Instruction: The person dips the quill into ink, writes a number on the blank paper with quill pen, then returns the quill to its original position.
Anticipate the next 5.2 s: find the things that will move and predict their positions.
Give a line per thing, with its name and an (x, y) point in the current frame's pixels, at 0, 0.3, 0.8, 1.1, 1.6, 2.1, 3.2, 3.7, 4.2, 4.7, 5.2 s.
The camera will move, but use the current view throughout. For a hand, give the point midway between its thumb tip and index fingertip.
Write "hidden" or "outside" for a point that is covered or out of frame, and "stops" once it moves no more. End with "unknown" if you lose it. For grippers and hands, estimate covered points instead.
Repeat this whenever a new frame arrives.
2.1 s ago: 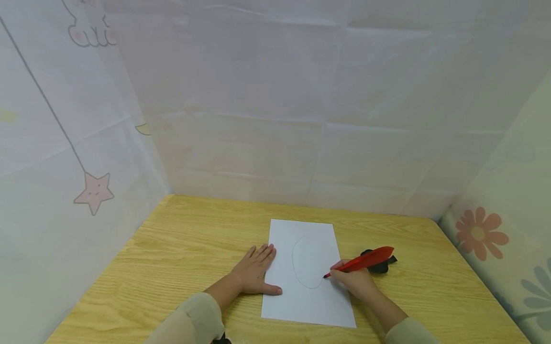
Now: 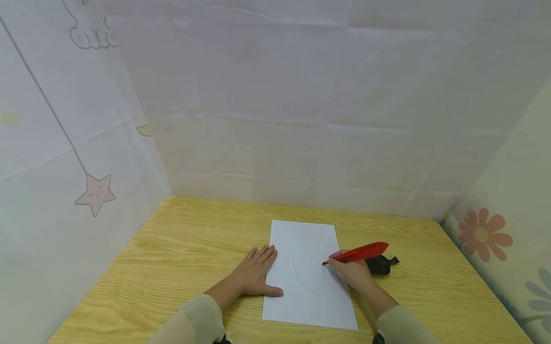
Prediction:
red feather quill pen: (357, 253) (355, 253) (353, 251) (352, 250) (349, 248) (345, 245) (337, 243) (334, 242) (330, 243) (327, 243) (324, 244)
right hand: (336, 262) (335, 260) (333, 258) (333, 256) (330, 254) (327, 252) (320, 250) (317, 249) (314, 249) (310, 251) (307, 253)

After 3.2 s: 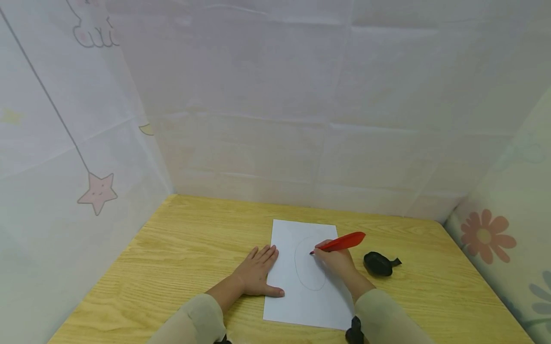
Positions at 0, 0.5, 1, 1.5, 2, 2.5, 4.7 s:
red feather quill pen: (339, 244) (336, 243) (332, 243) (328, 244) (326, 245) (325, 245) hidden
right hand: (322, 250) (319, 249) (315, 249) (311, 251) (308, 253) (307, 254) unknown

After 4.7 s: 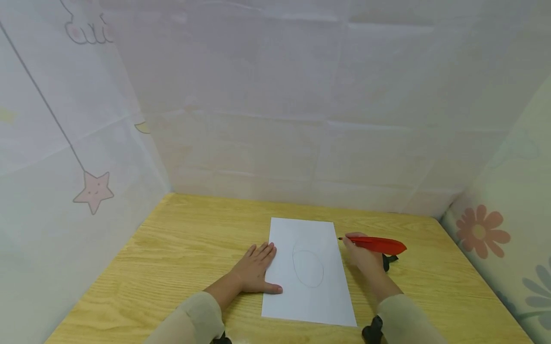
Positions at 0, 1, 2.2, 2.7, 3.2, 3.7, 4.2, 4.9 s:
red feather quill pen: hidden (415, 257) (403, 263) (402, 268) (411, 285) (410, 289) (397, 261) (393, 260)

